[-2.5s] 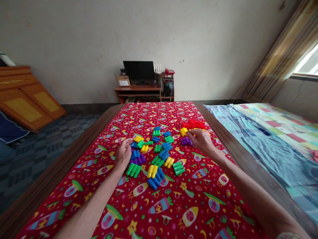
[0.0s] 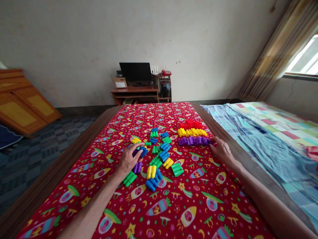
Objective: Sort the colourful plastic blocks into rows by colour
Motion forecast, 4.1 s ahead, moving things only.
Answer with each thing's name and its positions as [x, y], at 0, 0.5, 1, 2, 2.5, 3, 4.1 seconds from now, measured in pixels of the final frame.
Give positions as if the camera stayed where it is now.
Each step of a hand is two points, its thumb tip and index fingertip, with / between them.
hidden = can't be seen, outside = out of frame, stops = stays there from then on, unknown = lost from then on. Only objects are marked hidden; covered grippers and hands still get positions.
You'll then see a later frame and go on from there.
blue plastic block: [143, 151] [144, 152] [141, 151] [172, 156] [189, 159] [187, 156] [187, 156]
purple plastic block: [136, 153] [135, 155] [135, 155] [140, 151] [140, 152] [140, 153] [141, 161]
left hand: [142, 150]/[144, 145] [126, 146]/[128, 139] [126, 146]/[126, 140] [144, 152]/[144, 151] [144, 152]/[144, 151] [145, 153]/[144, 151] [120, 144]/[125, 142]
right hand: [211, 145]/[209, 142] [188, 146]/[184, 146] [142, 156]/[138, 151] [192, 157]/[189, 157] [194, 159]/[186, 159] [185, 153]/[182, 153] [145, 145]/[145, 147]

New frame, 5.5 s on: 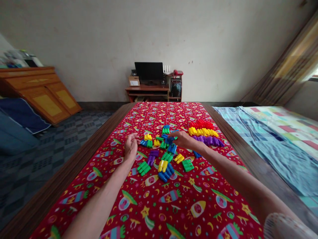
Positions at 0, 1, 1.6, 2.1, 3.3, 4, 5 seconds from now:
blue plastic block: [170, 139] [207, 148] [207, 151] [205, 152] stops
blue plastic block: [172, 149] [172, 149] [172, 149] [172, 149] [172, 149] [210, 153] [210, 153]
blue plastic block: [175, 132] [175, 132] [175, 132] [175, 132] [175, 132] [175, 132] [192, 134]
left hand: [136, 140]/[136, 135] [145, 139]/[150, 138] [139, 140]/[144, 138] stops
right hand: [174, 143]/[167, 140] [210, 148]/[206, 144] [211, 151]/[205, 148] [210, 157]/[204, 155] [173, 153]/[169, 147] [210, 153]/[209, 144] unknown

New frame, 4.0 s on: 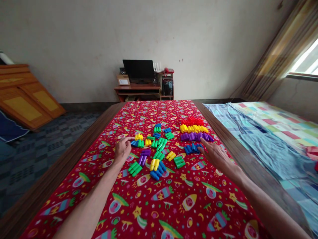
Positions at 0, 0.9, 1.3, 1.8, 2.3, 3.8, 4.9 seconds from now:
blue plastic block: [167, 130] [183, 131] [192, 131] [205, 146] [206, 149] stops
green plastic block: [162, 143] [162, 143] [162, 143] [162, 143] [162, 143] [195, 164] [193, 163]

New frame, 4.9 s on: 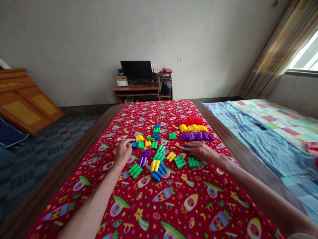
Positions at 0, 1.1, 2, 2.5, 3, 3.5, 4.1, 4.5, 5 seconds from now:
blue plastic block: [157, 136] [157, 136] [157, 136] [157, 136] [157, 136] [154, 138] [163, 136] [164, 141] [164, 141]
green plastic block: [180, 162] [180, 162] [180, 162] [180, 162] [180, 162] [180, 162] [180, 162] [180, 162] [196, 161]
right hand: [188, 154]/[182, 150] [206, 153]/[201, 146] [184, 129]/[179, 129] [185, 129]/[181, 128] unknown

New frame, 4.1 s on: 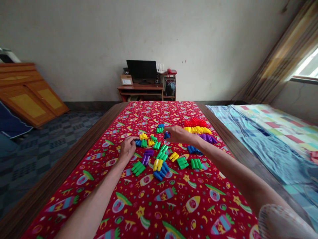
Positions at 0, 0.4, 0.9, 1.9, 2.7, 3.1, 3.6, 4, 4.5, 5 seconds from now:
green plastic block: [182, 163] [183, 162] [199, 162] hidden [204, 164] stops
green plastic block: [162, 157] [162, 157] [162, 157] hidden [209, 163] stops
green plastic block: [176, 136] [176, 136] [176, 136] [176, 136] [176, 136] [176, 136] [199, 137] [214, 161] [216, 164] [216, 164]
right hand: [167, 139]/[163, 133] [175, 152]/[182, 153] [192, 166]/[187, 160] unknown

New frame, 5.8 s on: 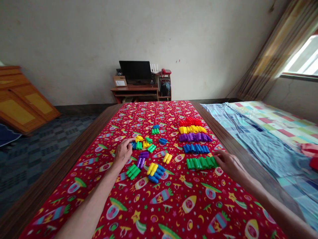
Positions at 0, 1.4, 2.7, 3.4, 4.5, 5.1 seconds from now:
green plastic block: [149, 140] [165, 142] hidden hidden hidden hidden
green plastic block: [152, 149] [152, 149] [152, 148] [187, 163] stops
green plastic block: [155, 131] [155, 131] [155, 131] [155, 131] hidden [192, 140]
right hand: [215, 156]/[214, 158] [164, 147]/[164, 146] [156, 148]/[154, 149] [197, 160]/[188, 163] unknown

